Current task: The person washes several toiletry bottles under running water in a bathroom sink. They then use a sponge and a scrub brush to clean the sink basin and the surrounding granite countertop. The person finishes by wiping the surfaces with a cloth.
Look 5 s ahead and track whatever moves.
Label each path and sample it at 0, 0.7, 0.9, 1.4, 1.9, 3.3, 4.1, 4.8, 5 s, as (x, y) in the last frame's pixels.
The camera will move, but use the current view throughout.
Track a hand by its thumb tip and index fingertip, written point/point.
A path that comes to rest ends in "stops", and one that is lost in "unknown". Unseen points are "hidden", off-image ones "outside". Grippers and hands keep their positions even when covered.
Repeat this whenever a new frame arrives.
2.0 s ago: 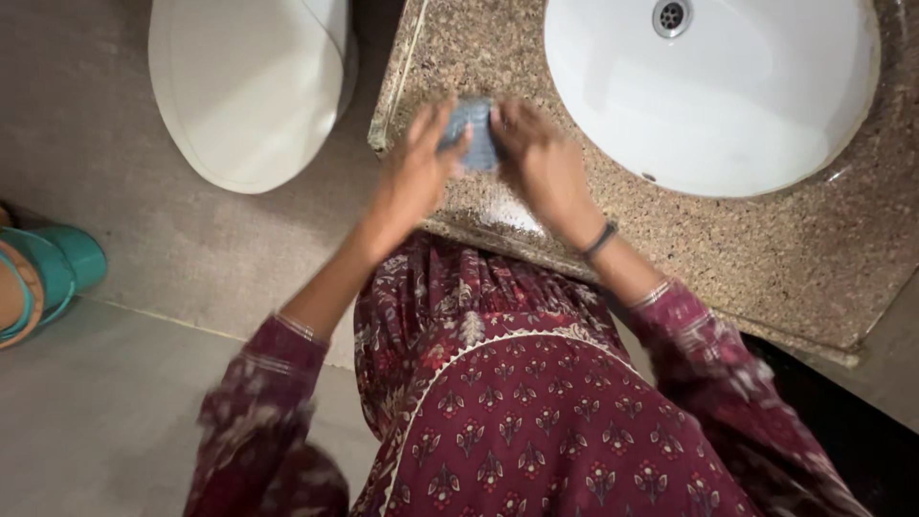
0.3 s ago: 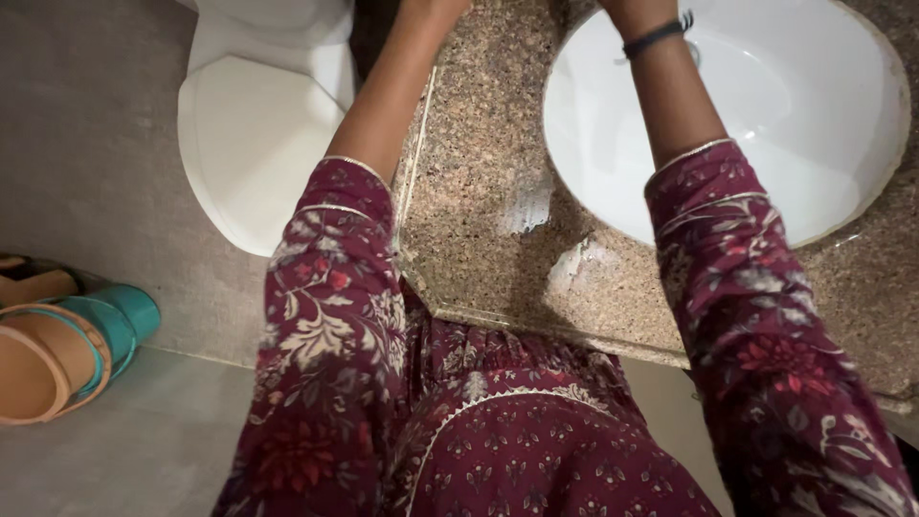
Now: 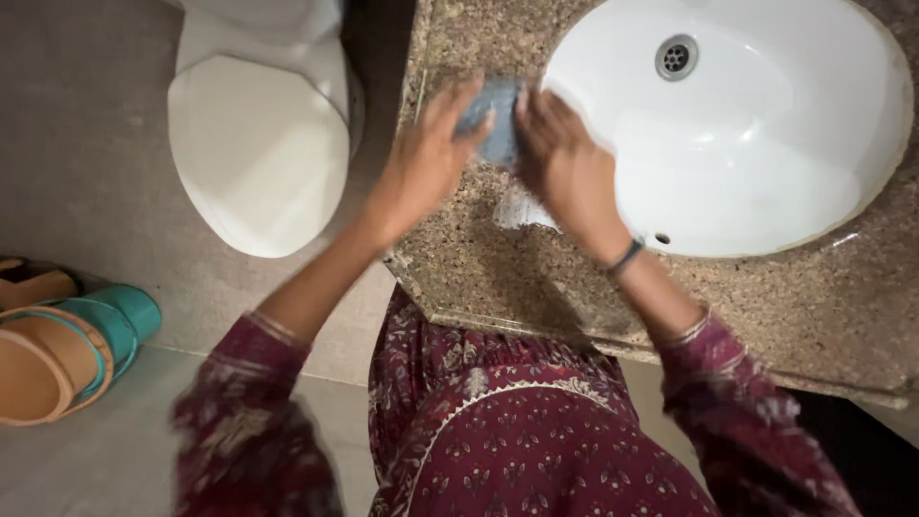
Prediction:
blue cleaning cloth: (495, 121) (505, 44) (488, 216) (513, 9) (493, 159) (531, 262) (500, 253) (500, 262) (493, 149)
right hand: (532, 136)/(533, 97) (559, 67)/(548, 30) (556, 222)/(518, 180) unknown

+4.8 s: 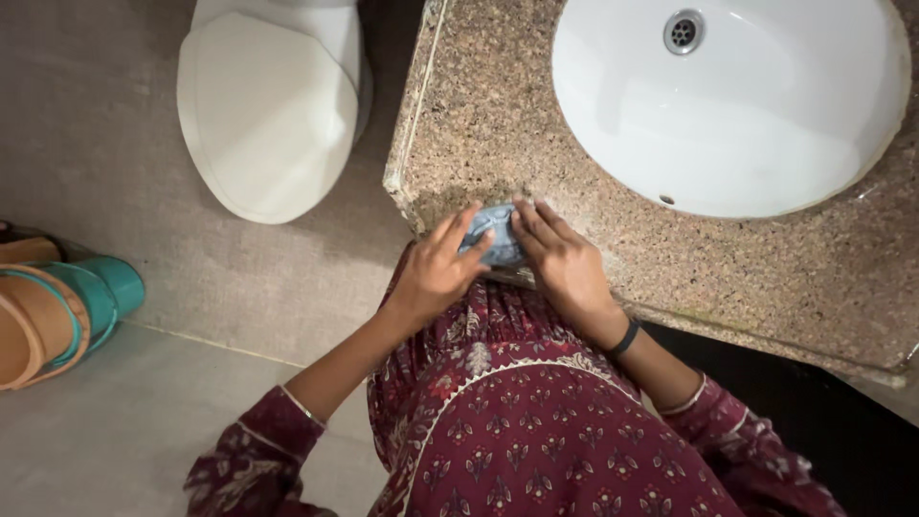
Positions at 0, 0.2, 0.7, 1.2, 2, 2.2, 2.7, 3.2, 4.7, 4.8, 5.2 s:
blue cleaning cloth: (495, 234) (488, 116) (488, 242) (490, 112) (561, 246) (581, 255) (626, 267) (725, 203) hidden outside (857, 209)
left hand: (488, 256)/(498, 229) (484, 160)/(488, 128) (481, 255)/(492, 225) (481, 152)/(498, 117) (540, 264)/(565, 248) (568, 266)/(599, 253) (611, 271)/(634, 260) (701, 222)/(727, 194) outside outside (837, 219)/(844, 171)
right hand: (527, 224)/(514, 200) (520, 137)/(509, 97) (532, 237)/(509, 215) (524, 139)/(511, 93) (579, 270)/(588, 228) (597, 286)/(613, 234) (645, 298)/(655, 251) (721, 244)/(749, 194) unknown

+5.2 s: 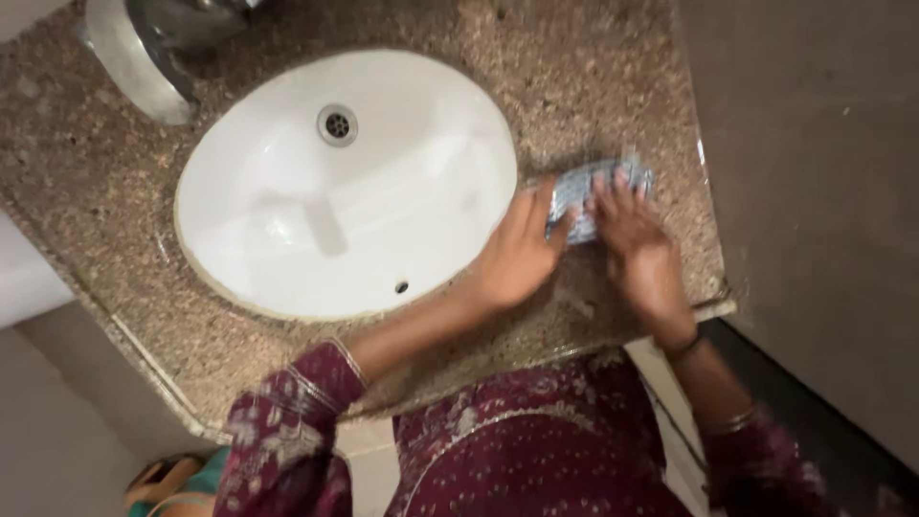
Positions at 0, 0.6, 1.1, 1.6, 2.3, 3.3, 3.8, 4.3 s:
blue cleaning cloth: (592, 198) (624, 168) (616, 177) (557, 356) (455, 378) (409, 375) (398, 374) (361, 347)
left hand: (574, 226)/(549, 181) (595, 194)/(571, 143) (587, 200)/(600, 171) (549, 378)/(544, 357) (451, 392)/(436, 356) (414, 395)/(414, 372) (400, 397)/(366, 357) (355, 371)/(333, 330)
right hand: (624, 237)/(591, 200) (636, 197)/(626, 173) (623, 206)/(614, 184) (575, 385)/(568, 365) (495, 382)/(454, 349) (442, 373)/(403, 342) (424, 363)/(381, 347) (388, 353)/(343, 329)

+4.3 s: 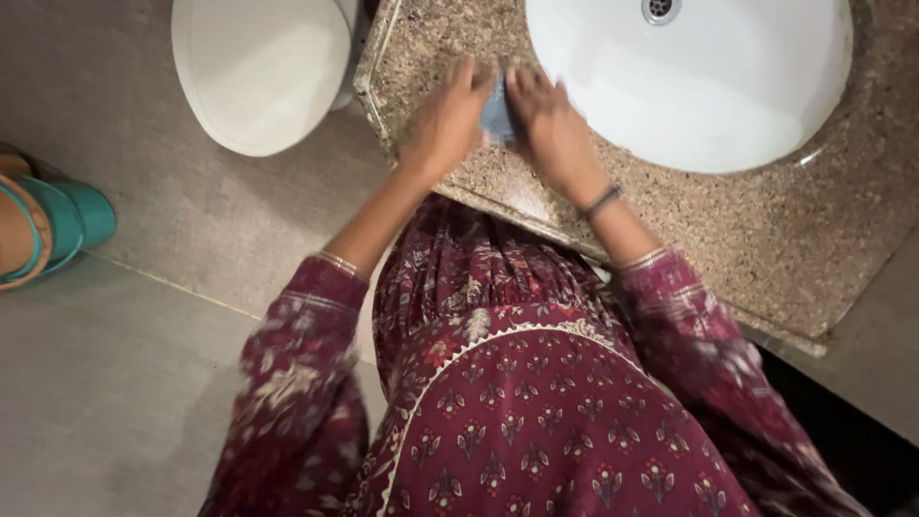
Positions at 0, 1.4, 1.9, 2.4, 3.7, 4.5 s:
blue cleaning cloth: (497, 109) hidden outside outside (443, 46) (582, 159)

